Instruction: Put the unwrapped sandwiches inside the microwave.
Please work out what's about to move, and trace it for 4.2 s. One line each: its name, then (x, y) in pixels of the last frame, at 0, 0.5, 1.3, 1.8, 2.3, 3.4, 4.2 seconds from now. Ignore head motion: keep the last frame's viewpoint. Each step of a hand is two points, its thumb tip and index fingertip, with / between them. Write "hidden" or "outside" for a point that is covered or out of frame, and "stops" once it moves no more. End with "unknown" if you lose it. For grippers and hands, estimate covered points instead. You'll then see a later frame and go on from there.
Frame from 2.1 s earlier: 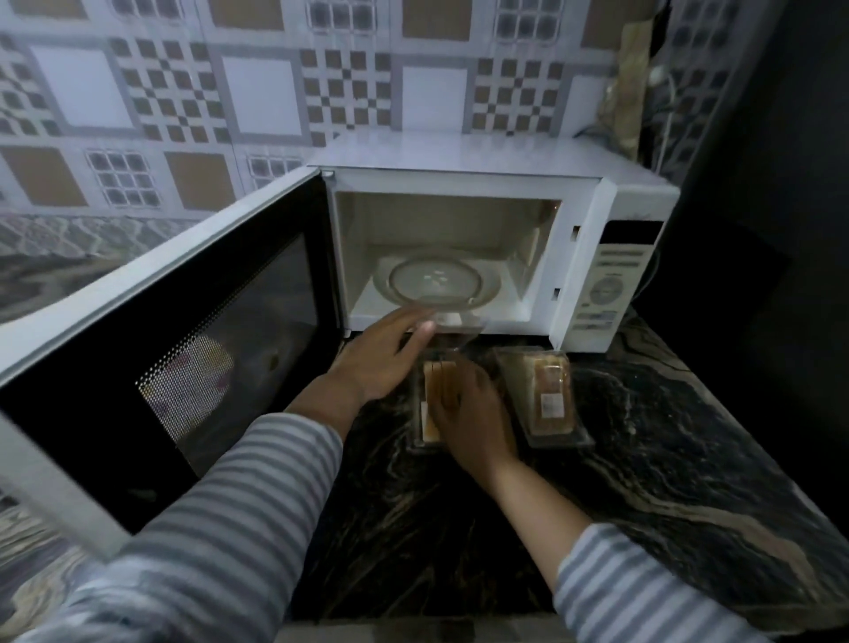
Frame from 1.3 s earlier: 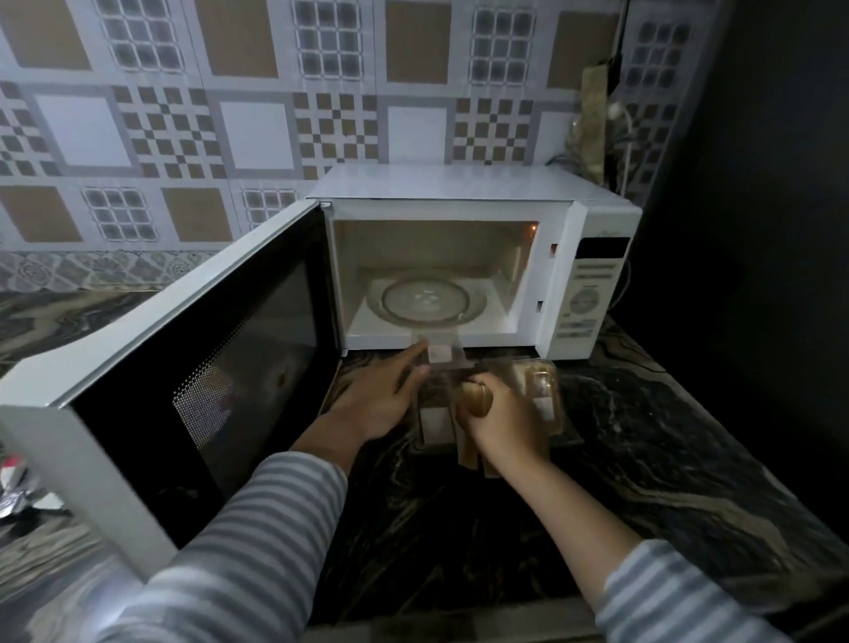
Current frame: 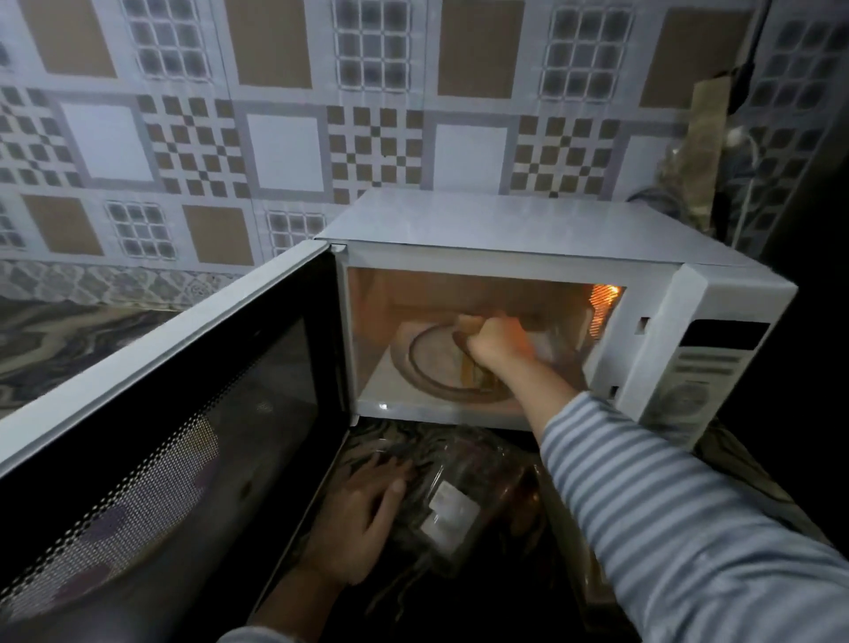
triangular sandwich: (470, 355) (436, 341) stops
triangular sandwich: (592, 570) (592, 570) (592, 570) (624, 560) (645, 568) stops
clear plastic sandwich box: (588, 577) (588, 577) (588, 577) (612, 560) (611, 549) (607, 538) (614, 540)
left hand: (399, 474)/(417, 460) (411, 489)/(418, 464) (459, 482)/(448, 424) (623, 635)/(580, 497) (618, 642)/(560, 513) (610, 624)/(563, 515) (619, 629)/(570, 518)
right hand: (453, 331)/(469, 320) (421, 328)/(430, 314) (553, 441)/(550, 427) (618, 604)/(606, 573) (621, 618)/(612, 602) (629, 610)/(613, 591) (642, 609)/(621, 579)

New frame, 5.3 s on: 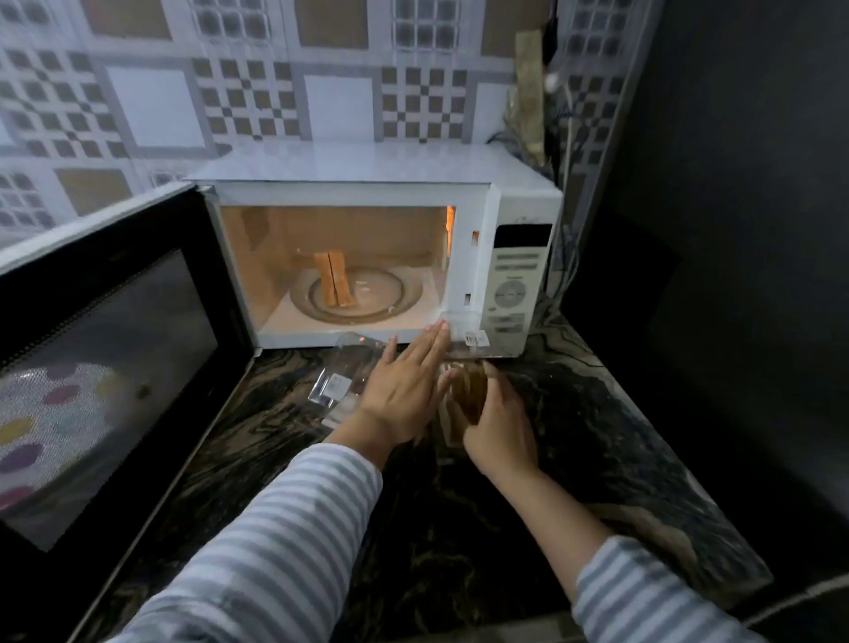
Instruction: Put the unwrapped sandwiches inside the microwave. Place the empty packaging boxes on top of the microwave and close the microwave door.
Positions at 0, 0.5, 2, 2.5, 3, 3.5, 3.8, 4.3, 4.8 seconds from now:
triangular sandwich: (463, 398) (458, 384) (408, 286) (384, 284) (371, 274) (378, 278) stops
clear plastic sandwich box: (345, 381) (345, 381) (345, 381) (345, 381) (345, 381) (352, 385) (361, 402) (360, 441) (351, 450)
clear plastic sandwich box: (464, 378) (467, 353) (471, 401) stops
left hand: (453, 364)/(447, 317) (449, 335)/(457, 303) (332, 366)/(332, 336) (319, 384)/(328, 376) (320, 392)/(332, 369) (319, 397)/(325, 354) (343, 428)/(345, 379) (341, 487)/(340, 448) (339, 479)/(330, 456)
right hand: (457, 402)/(484, 360) (455, 379)/(466, 353) (406, 272)/(413, 241) (379, 271)/(398, 273) (364, 265)/(375, 246) (352, 305)/(370, 288) (378, 388)/(407, 354) (394, 468)/(392, 436) (387, 470)/(384, 447)

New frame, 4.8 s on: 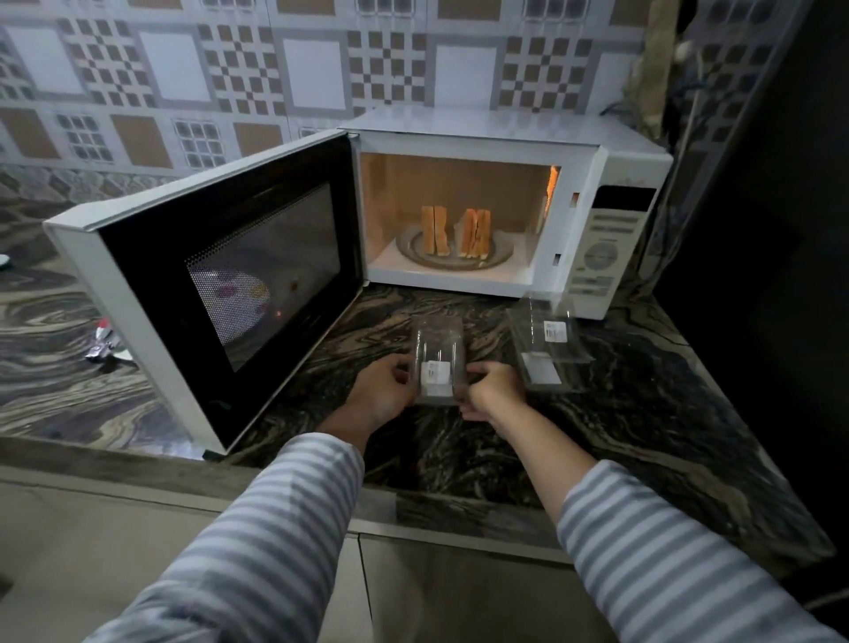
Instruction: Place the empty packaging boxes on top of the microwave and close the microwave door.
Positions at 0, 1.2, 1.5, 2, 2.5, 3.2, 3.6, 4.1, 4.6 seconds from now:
clear plastic sandwich box: (436, 363) (435, 360) (435, 360) (435, 360) (440, 354) (434, 141) (445, 52) (444, 95) (440, 91)
clear plastic sandwich box: (549, 345) (535, 374) (527, 385) (524, 394) (521, 377) (534, 162) (539, 50) (516, 98) (522, 93)
left hand: (424, 384)/(418, 368) (517, 405)/(509, 379) (508, 425)/(498, 394) (474, 383)/(472, 377) (456, 379)/(427, 319) (460, 162)/(413, 73) (469, 64)/outside (464, 97)/(430, 50) (453, 100)/(422, 70)
right hand: (463, 389)/(462, 372) (563, 413)/(562, 384) (552, 438)/(553, 403) (547, 404)/(568, 376) (496, 386)/(536, 335) (504, 167)/(562, 89) (514, 49)/outside (493, 91)/(530, 48) (502, 116)/(525, 98)

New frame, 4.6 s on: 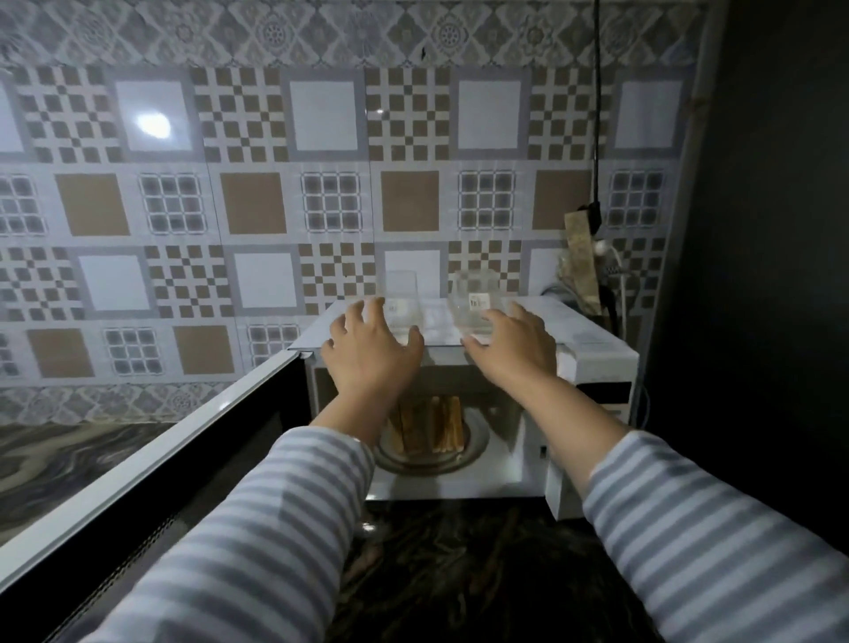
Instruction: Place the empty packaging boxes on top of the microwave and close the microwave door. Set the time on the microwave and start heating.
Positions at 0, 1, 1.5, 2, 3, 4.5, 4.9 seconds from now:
white microwave door with dark window: (172, 510) (172, 510) (172, 510) (260, 562) (406, 473) (404, 435) (404, 435)
left hand: (414, 322)/(378, 294) outside outside outside (566, 600)/(539, 503) (557, 462)/(545, 393) (558, 459)/(543, 386)
right hand: (465, 330)/(483, 308) outside outside outside (550, 498)/(603, 408) (550, 421)/(568, 353) (552, 414)/(563, 353)

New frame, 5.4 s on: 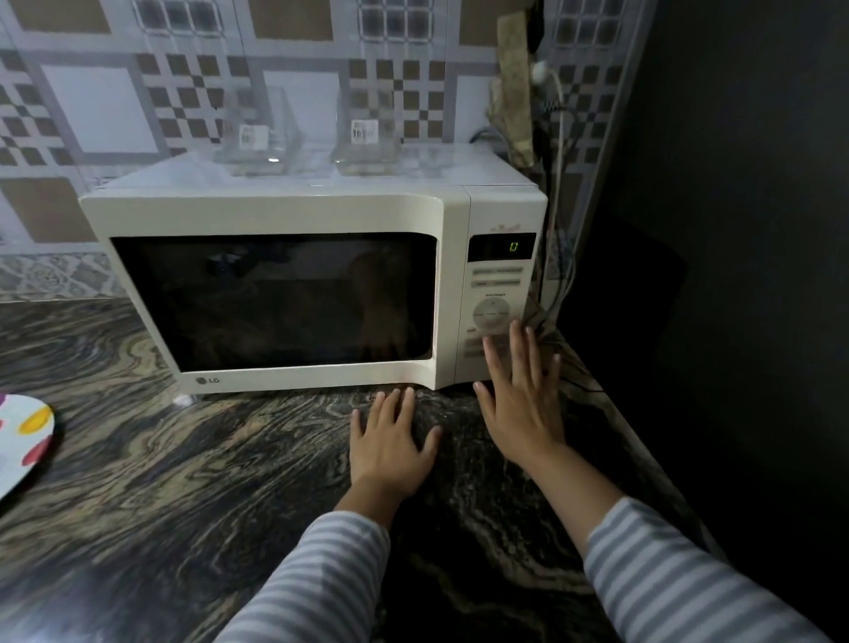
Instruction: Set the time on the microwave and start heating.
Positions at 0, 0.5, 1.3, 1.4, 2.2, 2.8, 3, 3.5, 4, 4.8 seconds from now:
left hand: (437, 422)/(410, 380) (440, 421)/(415, 383) (441, 425)/(415, 384) (441, 424)/(415, 384) (438, 429)/(413, 392) (436, 429)/(413, 392) (437, 429)/(414, 392) (436, 429)/(413, 392) (437, 428)/(414, 391) (454, 363)/(414, 287)
right hand: (479, 387)/(493, 340) (477, 381)/(491, 334) (474, 359)/(494, 308) (474, 359)/(494, 308) (461, 428)/(465, 400) (464, 431)/(466, 401) (464, 431)/(465, 401) (466, 424)/(466, 396) (479, 384)/(492, 335) (486, 344)/(501, 268)

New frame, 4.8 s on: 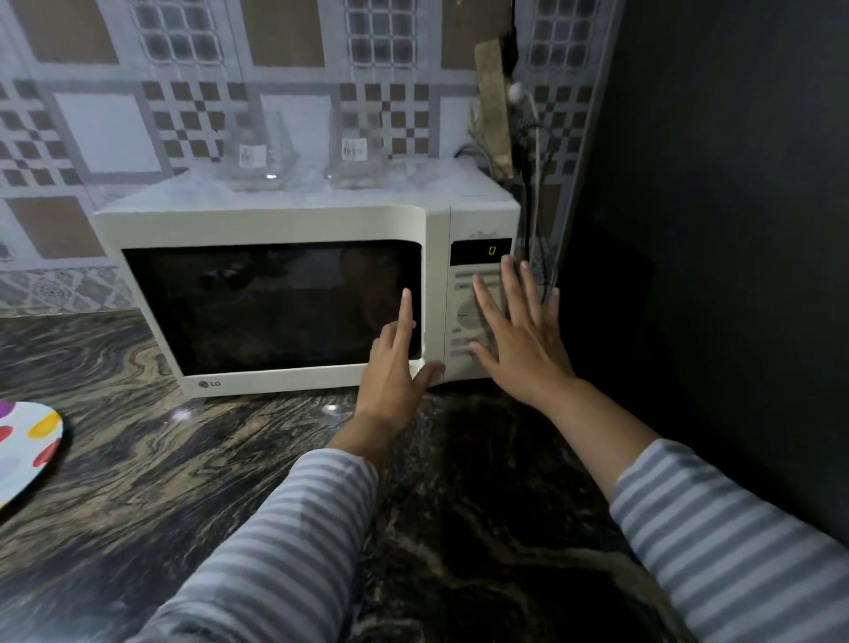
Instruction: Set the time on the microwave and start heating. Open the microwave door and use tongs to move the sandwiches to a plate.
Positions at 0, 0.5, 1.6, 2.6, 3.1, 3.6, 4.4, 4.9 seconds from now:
white microwave door with dark window: (279, 305) (278, 302) (292, 313) (270, 359) (190, 409) (171, 396) stops
polka-dot plate: (16, 448) (16, 448) (16, 448) (16, 448) (16, 448) (16, 448) (16, 448) outside
left hand: (441, 359)/(401, 288) (440, 319)/(421, 240) (337, 237)/(324, 192) (205, 294)/(195, 219) outside outside outside outside
right hand: (469, 340)/(480, 269) (463, 306)/(463, 202) (462, 220)/(446, 181) (256, 330)/(282, 243) outside outside outside/(13, 477) outside

